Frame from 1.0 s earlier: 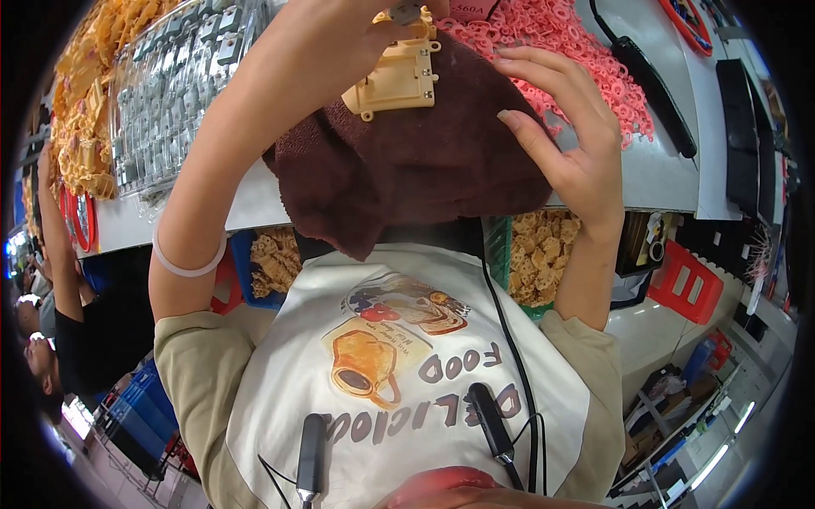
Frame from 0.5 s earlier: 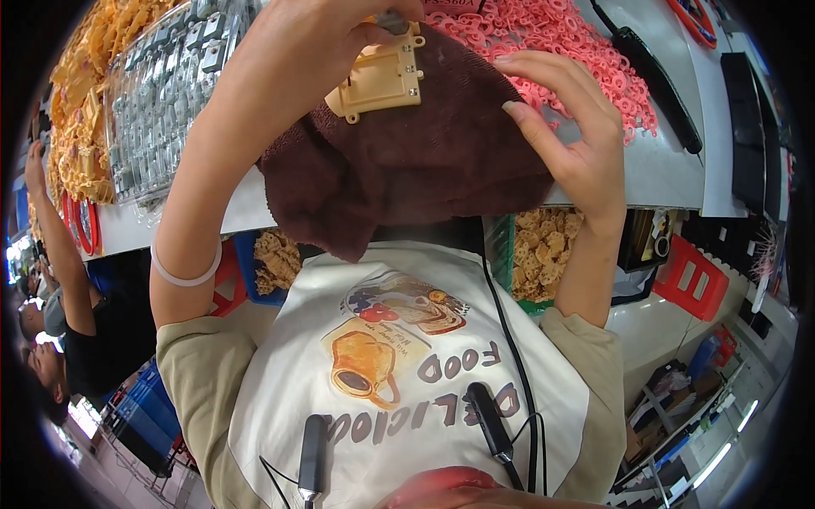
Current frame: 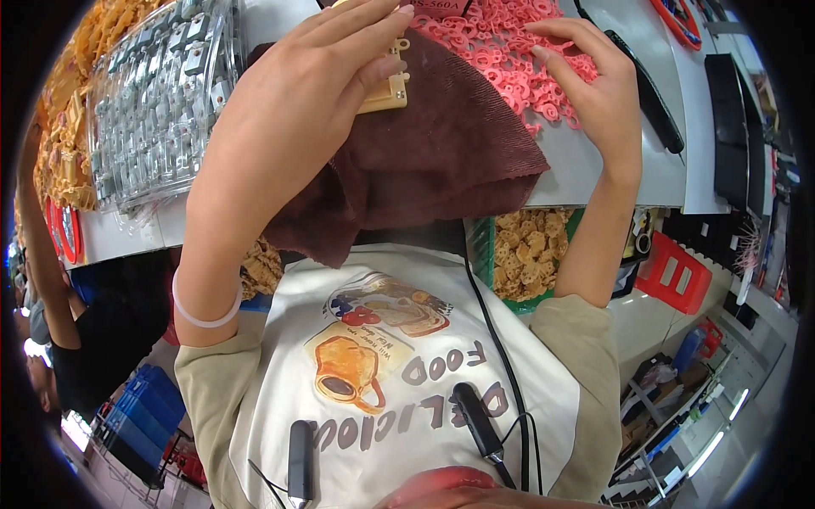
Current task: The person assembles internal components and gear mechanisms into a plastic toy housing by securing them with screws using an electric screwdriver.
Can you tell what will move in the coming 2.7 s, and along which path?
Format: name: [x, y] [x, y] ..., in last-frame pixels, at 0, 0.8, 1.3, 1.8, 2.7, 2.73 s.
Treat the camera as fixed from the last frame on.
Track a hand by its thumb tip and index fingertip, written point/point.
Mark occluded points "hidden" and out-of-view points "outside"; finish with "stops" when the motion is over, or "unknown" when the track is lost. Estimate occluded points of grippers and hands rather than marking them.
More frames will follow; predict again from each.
small gray motor: [384, 25] [394, 27] [393, 48] stops
left hand: [390, 60]/[406, 17] [419, 120]/outside [396, 137]/[405, 20] [395, 143]/[402, 21] [404, 150]/[410, 17] [404, 150]/[410, 17]
right hand: [542, 52]/[535, 29] [571, 28]/[575, 25] [556, 31]/[555, 22] [524, 93]/[521, 69] [541, 44]/[544, 39] [525, 36]/[524, 26]

